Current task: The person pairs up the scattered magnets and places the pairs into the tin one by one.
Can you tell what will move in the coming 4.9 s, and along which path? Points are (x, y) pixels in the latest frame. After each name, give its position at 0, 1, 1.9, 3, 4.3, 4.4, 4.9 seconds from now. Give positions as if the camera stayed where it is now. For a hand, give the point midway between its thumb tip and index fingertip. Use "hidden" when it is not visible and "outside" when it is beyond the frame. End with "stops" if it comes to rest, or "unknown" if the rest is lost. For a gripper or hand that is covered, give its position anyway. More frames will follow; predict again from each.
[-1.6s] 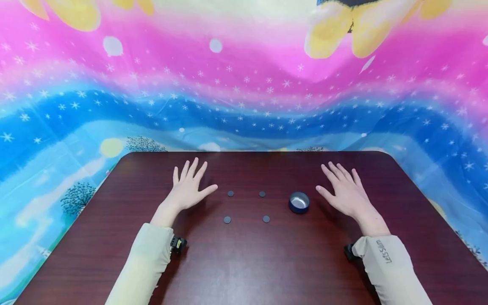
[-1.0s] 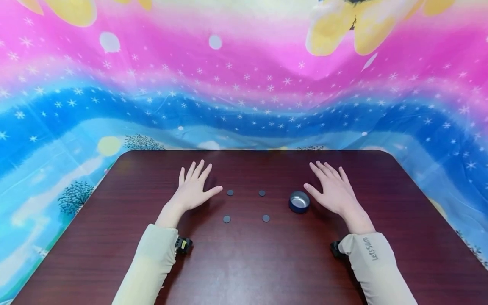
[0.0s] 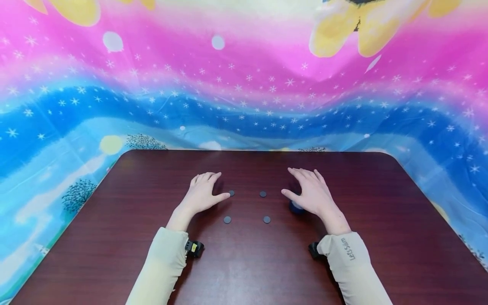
dark gray disc magnet: (232, 193) (232, 193) (231, 194) (238, 197) (246, 199) stops
dark gray disc magnet: (263, 194) (263, 194) (263, 194) (259, 198) (254, 200) stops
left hand: (226, 183) (233, 193) (235, 196) (239, 198) (248, 200) stops
right hand: (288, 180) (270, 187) (264, 195) (262, 199) (257, 200) stops

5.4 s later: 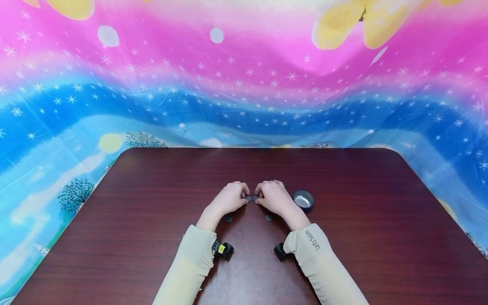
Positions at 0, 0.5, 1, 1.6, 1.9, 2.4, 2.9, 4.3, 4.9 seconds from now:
dark gray disc magnet: (229, 219) (229, 219) (229, 219) (229, 219) (229, 219) (229, 218) (230, 217) (242, 217) (247, 217)
left hand: (251, 198) (251, 199) (252, 199) (246, 201) (243, 205) (238, 215) (235, 217) (244, 218) (249, 218)
right hand: (258, 199) (260, 196) (259, 196) (261, 201) (262, 205) (264, 214) (271, 218) (266, 220) (263, 220)

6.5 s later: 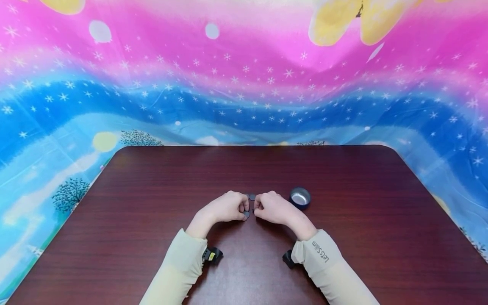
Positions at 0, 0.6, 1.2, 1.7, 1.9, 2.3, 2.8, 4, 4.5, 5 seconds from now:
left hand: (249, 215) (249, 216) (250, 217) (252, 210) (253, 205) (256, 200) (259, 198) (258, 201) stops
right hand: (258, 212) (259, 212) (256, 216) (262, 209) (264, 206) (273, 199) (288, 197) (297, 198) stops

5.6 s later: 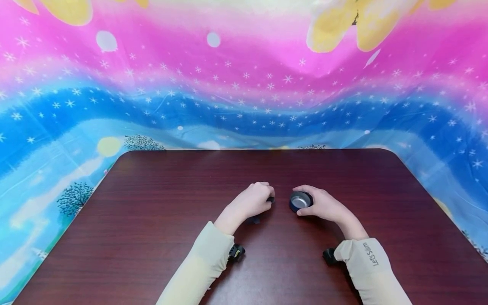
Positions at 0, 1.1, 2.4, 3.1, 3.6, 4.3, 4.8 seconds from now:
dark gray disc magnet: (269, 199) (297, 201) hidden hidden hidden hidden hidden
dark gray disc magnet: (272, 200) (302, 201) hidden hidden hidden hidden hidden
left hand: (275, 200) (304, 202) (304, 204) (293, 204) (281, 203) (269, 213) (258, 224)

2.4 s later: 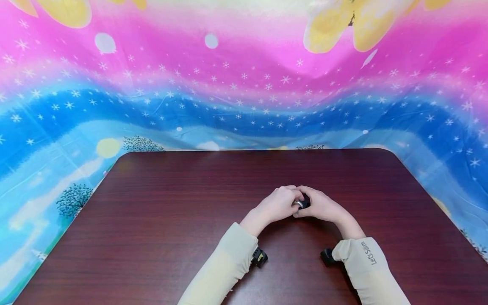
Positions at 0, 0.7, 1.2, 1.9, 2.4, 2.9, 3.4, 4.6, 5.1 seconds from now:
dark gray disc magnet: hidden hidden hidden hidden hidden (251, 221) (255, 221) (274, 209) (284, 200)
dark gray disc magnet: hidden hidden hidden hidden (254, 222) (255, 223) (258, 222) (279, 209) (290, 199)
left hand: (303, 204) (292, 204) (280, 203) (268, 213) (257, 224) (255, 222) (256, 223) (282, 211) (292, 200)

